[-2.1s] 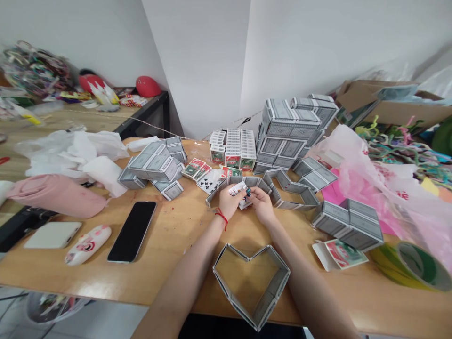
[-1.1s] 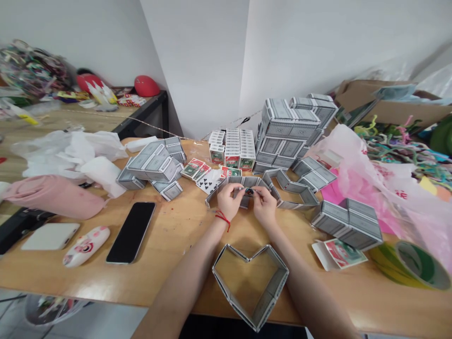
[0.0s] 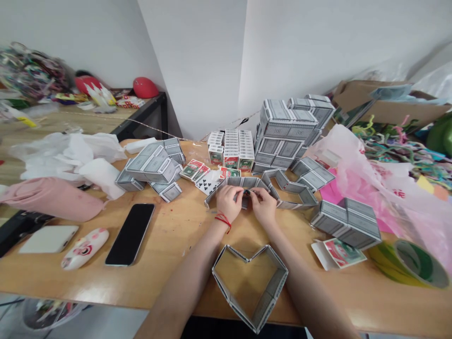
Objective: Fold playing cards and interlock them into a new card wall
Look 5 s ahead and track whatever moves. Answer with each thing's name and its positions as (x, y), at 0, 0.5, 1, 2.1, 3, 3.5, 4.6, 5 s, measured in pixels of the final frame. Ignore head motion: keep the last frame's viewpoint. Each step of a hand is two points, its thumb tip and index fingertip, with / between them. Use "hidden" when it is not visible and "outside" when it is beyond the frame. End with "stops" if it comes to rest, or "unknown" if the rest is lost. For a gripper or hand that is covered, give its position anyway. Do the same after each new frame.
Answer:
joker playing card: (246, 196) (244, 196) (243, 193) (241, 186) (248, 191) (247, 192) (245, 192) (244, 194)
left hand: (242, 192)/(243, 192) (242, 191)/(238, 194) (234, 190)/(240, 188) (235, 189)/(234, 182) (239, 192)/(243, 193) (242, 192)/(241, 191) (237, 193)/(242, 190) (241, 192)/(238, 196)

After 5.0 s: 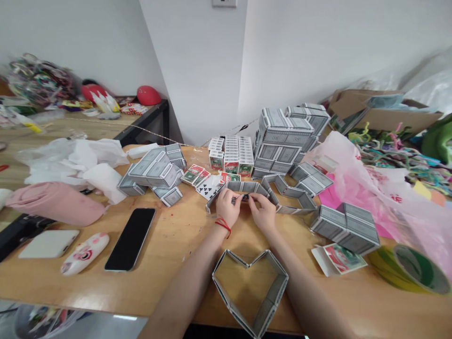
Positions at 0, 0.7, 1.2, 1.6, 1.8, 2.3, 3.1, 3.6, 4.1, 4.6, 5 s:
joker playing card: (244, 199) (244, 194) (246, 196) (244, 198) (245, 199) (245, 201) (247, 204) (246, 205) (244, 206) stops
left hand: (241, 196)/(239, 200) (234, 192)/(233, 194) (239, 195)/(239, 191) (238, 196)/(238, 190) (238, 196)/(239, 190) (237, 196)/(238, 192) (239, 197)/(241, 194) (238, 197)/(243, 196) (238, 197)/(242, 195) (241, 195)/(244, 198) (240, 193)/(240, 200)

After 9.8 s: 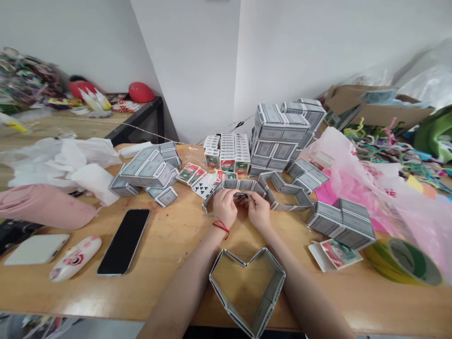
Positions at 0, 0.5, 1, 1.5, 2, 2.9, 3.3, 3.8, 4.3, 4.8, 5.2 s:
right hand: (249, 198)/(241, 194) (248, 197)/(242, 194) (248, 196)/(242, 194) (254, 191)/(250, 191) (252, 194)/(252, 182) (239, 200)/(239, 204) (238, 202)/(238, 204) (240, 197)/(238, 201) (246, 194)/(246, 191) stops

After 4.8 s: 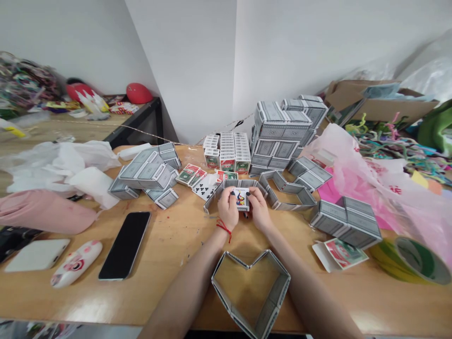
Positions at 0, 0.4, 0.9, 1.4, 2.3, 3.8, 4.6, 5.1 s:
right hand: (248, 196)/(247, 194) (249, 197)/(247, 195) (248, 199)/(247, 197) (247, 199)/(246, 199) (245, 197)/(245, 192) (242, 200)/(239, 205) (243, 198)/(238, 203) (242, 201)/(237, 202)

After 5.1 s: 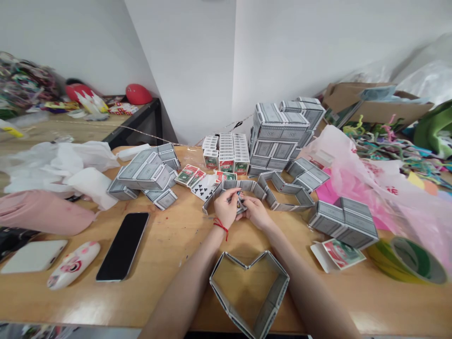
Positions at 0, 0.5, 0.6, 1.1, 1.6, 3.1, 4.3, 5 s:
right hand: (241, 202)/(236, 202) (241, 205)/(236, 203) (241, 202)/(236, 201) (246, 196)/(244, 195) (246, 199)/(242, 196) (249, 201)/(244, 193) (250, 200)/(246, 192) (246, 201)/(241, 196)

